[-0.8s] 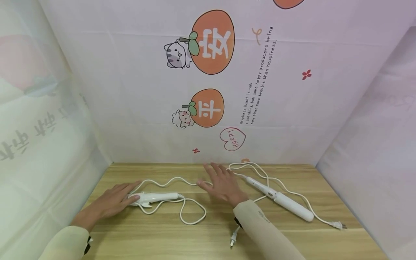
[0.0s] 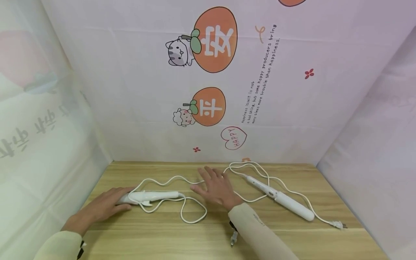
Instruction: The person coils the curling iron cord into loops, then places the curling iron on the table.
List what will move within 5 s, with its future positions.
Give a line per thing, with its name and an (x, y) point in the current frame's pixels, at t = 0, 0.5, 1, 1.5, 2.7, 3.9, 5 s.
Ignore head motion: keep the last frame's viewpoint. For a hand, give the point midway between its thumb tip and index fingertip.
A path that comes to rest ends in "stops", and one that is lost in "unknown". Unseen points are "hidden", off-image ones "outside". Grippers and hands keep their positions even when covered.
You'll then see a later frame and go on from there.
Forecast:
white curling iron with stand and cord: (150, 196) (150, 198) (150, 200) (152, 199) (158, 200) (167, 200) (166, 183)
left hand: (137, 197) (134, 199) (135, 201) (137, 201) (141, 202) (152, 204) (152, 189)
right hand: (200, 178) (195, 180) (190, 184) (185, 190) (191, 198) (205, 198) (210, 201)

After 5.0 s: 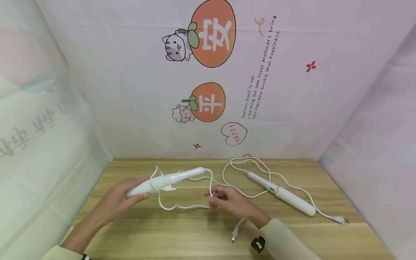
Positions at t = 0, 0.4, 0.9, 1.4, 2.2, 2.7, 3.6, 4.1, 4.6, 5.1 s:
white curling iron with stand and cord: (166, 181) (166, 182) (168, 204) (169, 203) (171, 187) (173, 196) (169, 215) (169, 202) (172, 201) (174, 207)
left hand: (152, 187) (151, 189) (157, 204) (155, 206) (157, 193) (159, 199) (156, 215) (156, 205) (159, 204) (161, 208)
right hand: (210, 198) (210, 198) (205, 199) (202, 195) (201, 201) (210, 205) (202, 206) (201, 211) (199, 222) (205, 223)

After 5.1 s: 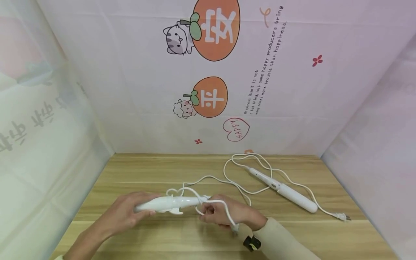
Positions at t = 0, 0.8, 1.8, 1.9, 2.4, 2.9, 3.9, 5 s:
white curling iron with stand and cord: (175, 204) (173, 218) (172, 209) (172, 202) (170, 188) (175, 189) (178, 203) (176, 211)
left hand: (162, 205) (160, 216) (158, 208) (158, 204) (157, 194) (163, 194) (166, 206) (163, 212)
right hand: (206, 220) (204, 212) (203, 211) (202, 207) (201, 183) (208, 178) (202, 184) (214, 194)

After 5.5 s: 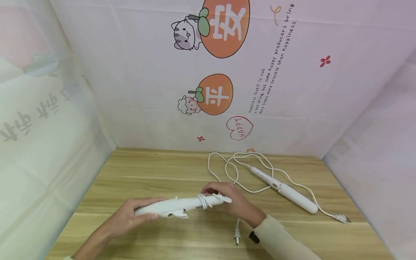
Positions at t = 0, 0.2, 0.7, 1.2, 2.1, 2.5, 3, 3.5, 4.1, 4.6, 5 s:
white curling iron with stand and cord: (178, 206) (176, 199) (175, 187) (177, 192) (179, 205) (184, 195) (185, 188) (183, 183) (186, 189) (189, 188) (190, 179)
left hand: (164, 207) (163, 203) (163, 193) (164, 196) (166, 206) (171, 199) (172, 195) (169, 188) (172, 189) (176, 187) (178, 180)
right hand: (208, 197) (209, 196) (204, 197) (208, 195) (206, 197) (211, 197) (209, 197) (213, 191) (209, 180) (214, 180) (216, 184)

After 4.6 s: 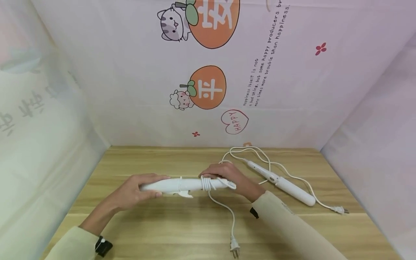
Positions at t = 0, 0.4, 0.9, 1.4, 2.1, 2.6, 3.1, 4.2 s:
white curling iron with stand and cord: (183, 185) (184, 176) (183, 172) (176, 164) (181, 179) (183, 187) (186, 177) (179, 163)
left hand: (169, 185) (171, 178) (171, 175) (163, 171) (168, 183) (170, 188) (173, 180) (166, 171)

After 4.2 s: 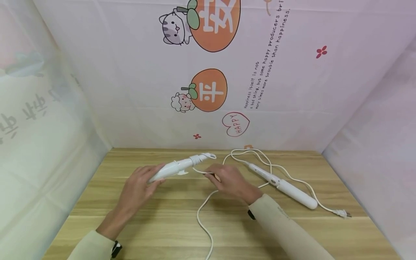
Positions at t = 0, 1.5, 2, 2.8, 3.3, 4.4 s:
white curling iron with stand and cord: (180, 165) (188, 181) (190, 166) (180, 161) (185, 179) (186, 179)
left hand: (167, 173) (176, 183) (179, 172) (170, 169) (173, 182) (174, 183)
right hand: (209, 175) (212, 175) (212, 173) (211, 169) (209, 169) (210, 185)

